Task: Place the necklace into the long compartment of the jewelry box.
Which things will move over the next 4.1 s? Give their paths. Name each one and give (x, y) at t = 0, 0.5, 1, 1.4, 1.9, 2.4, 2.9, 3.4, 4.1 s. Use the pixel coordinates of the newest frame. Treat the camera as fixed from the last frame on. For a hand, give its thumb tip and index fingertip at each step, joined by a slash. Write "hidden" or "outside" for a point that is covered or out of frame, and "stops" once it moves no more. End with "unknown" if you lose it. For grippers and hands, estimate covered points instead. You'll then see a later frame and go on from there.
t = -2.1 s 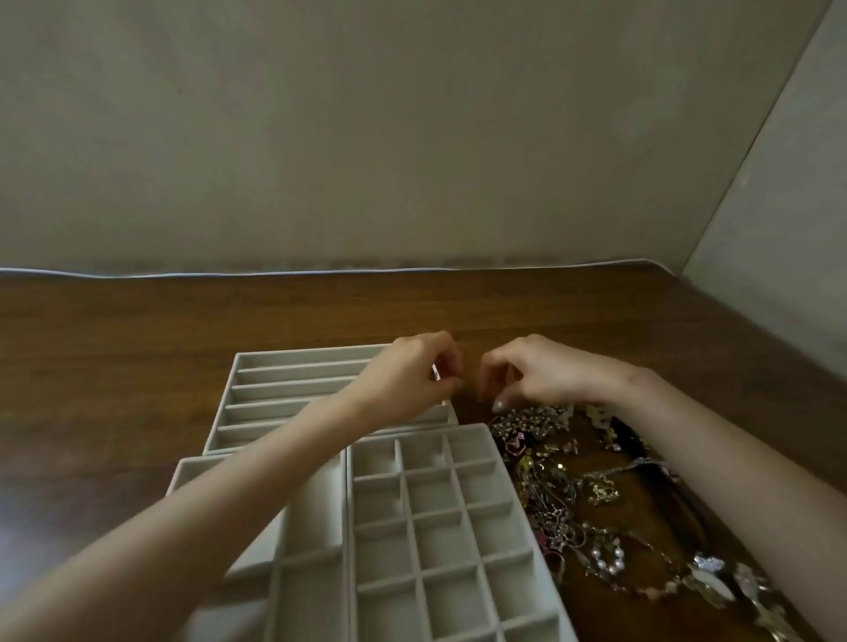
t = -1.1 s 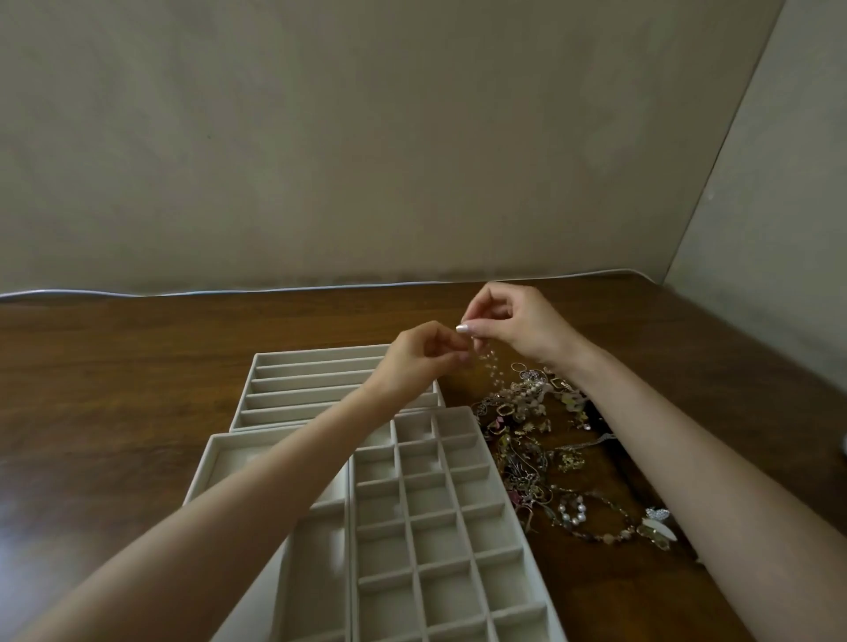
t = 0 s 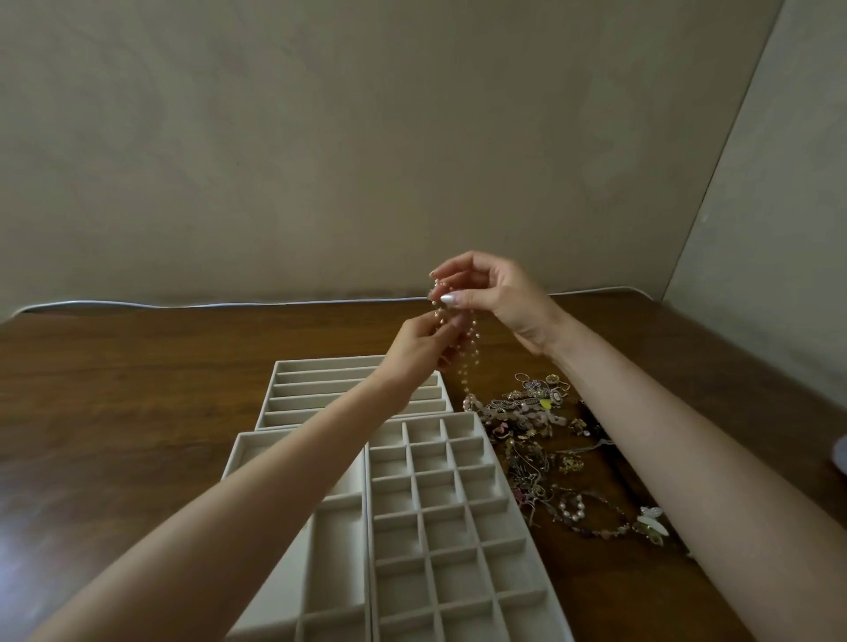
small pearl necklace: (466, 339) (414, 340) (416, 366) (403, 356) (398, 304) (353, 354) hidden hidden hidden
pale pink and white bead bracelet: (513, 414) (465, 402) (483, 345) (499, 375) (472, 395) (472, 395) (472, 395) (481, 398) (443, 367)
left hand: (460, 316)/(472, 329) (423, 305)/(433, 296) (418, 327)/(426, 321) (411, 303)/(427, 317) (362, 259)/(372, 280) (307, 345)/(299, 349) (357, 348)/(360, 348) (433, 369)/(434, 366) (453, 342)/(482, 377)
right hand: (449, 297)/(436, 280) (451, 397)/(448, 393) (483, 304)/(486, 307) (486, 340)/(486, 344) (409, 340)/(403, 338) (404, 346)/(398, 343) (452, 366)/(448, 362) (471, 376)/(478, 376) (426, 304)/(423, 295)

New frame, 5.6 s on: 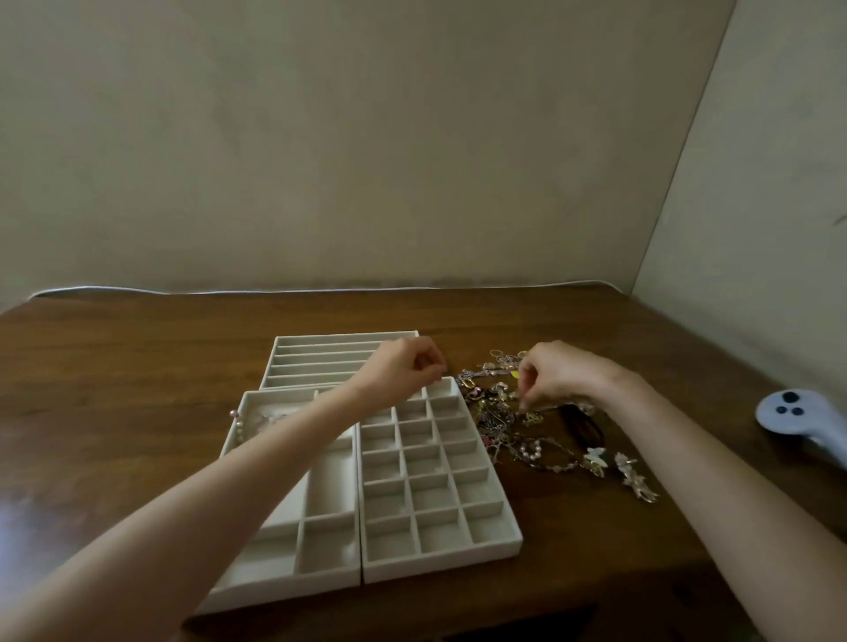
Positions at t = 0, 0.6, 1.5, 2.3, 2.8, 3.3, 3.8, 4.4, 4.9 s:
dark bead and pearl bracelet: (544, 454) (529, 449) (471, 330) (373, 340) (271, 475) (266, 494) stops
fine silver chain necklace: hidden hidden hidden hidden hidden (489, 369) hidden hidden (476, 353)
left hand: (444, 365)/(443, 364) (487, 379)/(487, 377) (469, 305)/(463, 313) (375, 309)/(364, 321) (276, 433)/(272, 451) (257, 394)/(247, 396) (377, 367)/(378, 369) (440, 353)/(444, 354) (465, 356)/(460, 336)
right hand: (517, 408)/(517, 400) (526, 422)/(526, 423) (515, 327)/(509, 322) (408, 336)/(399, 319) (290, 440)/(267, 419) (337, 379)/(322, 383) (423, 352)/(412, 352) (474, 366)/(472, 368) (470, 344)/(470, 344)

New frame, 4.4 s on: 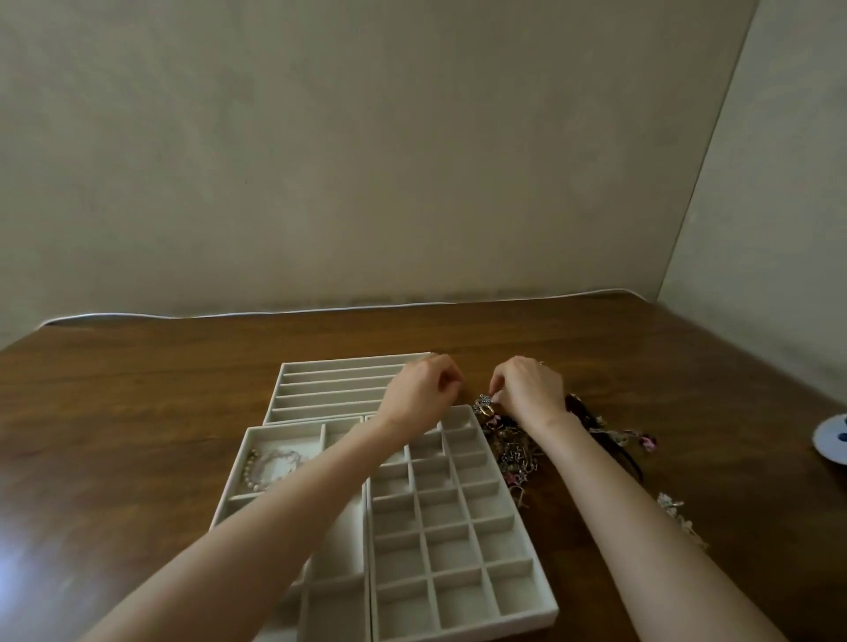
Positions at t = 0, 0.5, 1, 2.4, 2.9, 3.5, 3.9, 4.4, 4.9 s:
fine silver chain necklace: hidden (494, 379) (480, 345) (453, 351) (423, 351) (372, 362) (425, 361) (407, 370) (407, 370)
left hand: (455, 379)/(459, 380) (482, 380)/(477, 358) (461, 334)/(464, 343) (386, 317)/(387, 325) (346, 337)/(344, 335) (309, 364)/(303, 359) (312, 349)/(308, 345) (321, 344)/(321, 339) (459, 369)/(459, 360)
right hand: (493, 390)/(490, 392) (487, 367)/(487, 367) (491, 347)/(488, 345) (518, 351)/(511, 334) (498, 358)/(496, 347) (448, 341)/(438, 337) (426, 341)/(421, 336) (430, 347)/(422, 342) (505, 385)/(502, 383)

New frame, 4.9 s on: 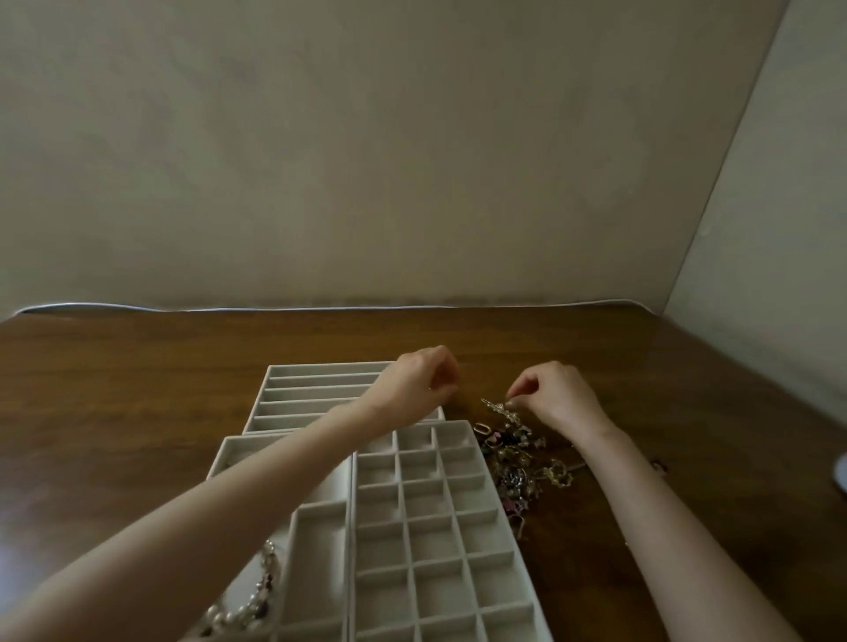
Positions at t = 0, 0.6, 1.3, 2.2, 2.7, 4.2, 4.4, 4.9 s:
gold snake chain necklace: hidden hidden (521, 410) (521, 375) (522, 349) (496, 383) (501, 374) (531, 338)
left hand: (457, 381)/(458, 371) (510, 425)/(505, 418) (526, 395)/(526, 401) (513, 414)/(510, 413) (518, 418)/(521, 419) (490, 363)/(501, 389) (487, 360)/(477, 383) (516, 336)/(526, 346)
right hand: (505, 400)/(503, 397) (535, 395)/(532, 387) (527, 370)/(516, 385) (540, 343)/(535, 356) (579, 318)/(568, 322) (496, 373)/(503, 373) (515, 355)/(522, 357) (560, 327)/(564, 329)

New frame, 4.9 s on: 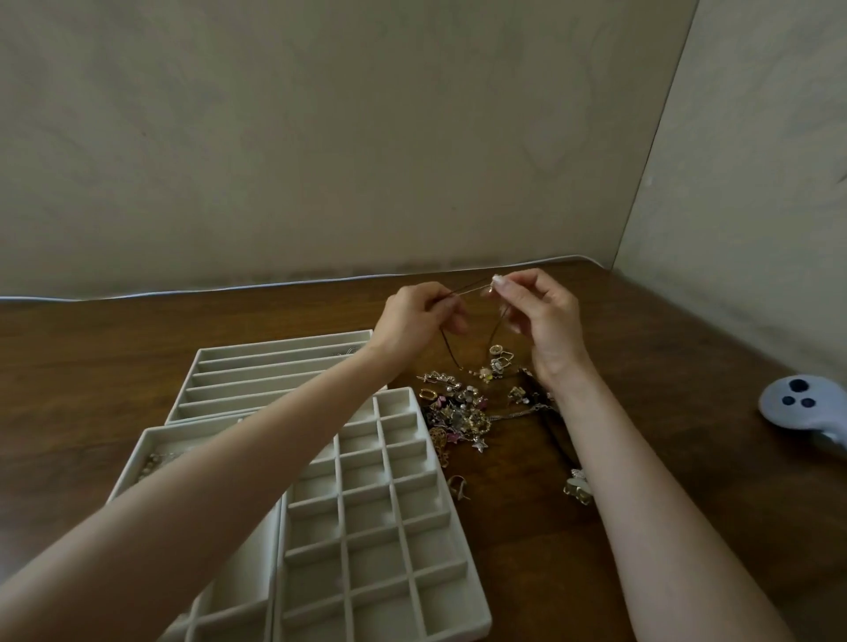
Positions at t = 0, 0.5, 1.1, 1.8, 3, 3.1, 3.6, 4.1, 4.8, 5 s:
gold snake chain necklace: (470, 298) (456, 304) (364, 343) (309, 372) (346, 358) stops
left hand: (454, 297)/(465, 307) (386, 286)/(403, 286) (295, 309)/(304, 315) (230, 361)/(233, 358) (229, 365)/(225, 365) (229, 366)/(226, 366) (237, 335)/(242, 335) (356, 347)/(358, 349) (483, 427)/(483, 391) (477, 394)/(468, 368)
right hand: (496, 284)/(500, 286) (526, 278)/(532, 276) (430, 320)/(427, 323) (360, 336)/(358, 330) (369, 336)/(356, 335) (361, 341)/(349, 339) (391, 323)/(366, 329) (433, 359)/(428, 354) (491, 400)/(481, 397) (485, 420)/(481, 403)

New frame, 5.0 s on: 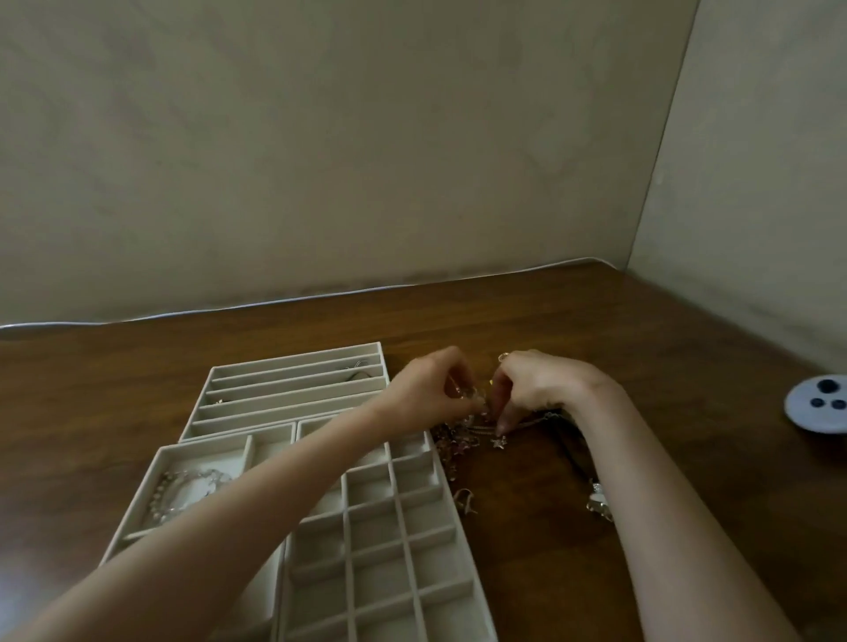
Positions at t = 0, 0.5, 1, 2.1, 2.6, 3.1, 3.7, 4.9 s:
silver link chain necklace: (528, 422) (506, 421) (495, 403) (470, 334) (438, 352) (437, 346) (419, 313) (308, 371)
left hand: (484, 405)/(474, 378) (459, 386)/(451, 371) (470, 387)/(471, 370) (451, 354)/(438, 348) (438, 319)/(439, 325) (434, 328)/(433, 325) (385, 292)/(386, 297) (223, 393)/(218, 391)
right hand: (494, 430)/(490, 414) (480, 406)/(487, 397) (469, 376)/(468, 378) (490, 298)/(488, 304) (476, 345)/(462, 336) (445, 345)/(444, 345) (457, 346)/(450, 337) (363, 323)/(351, 311)

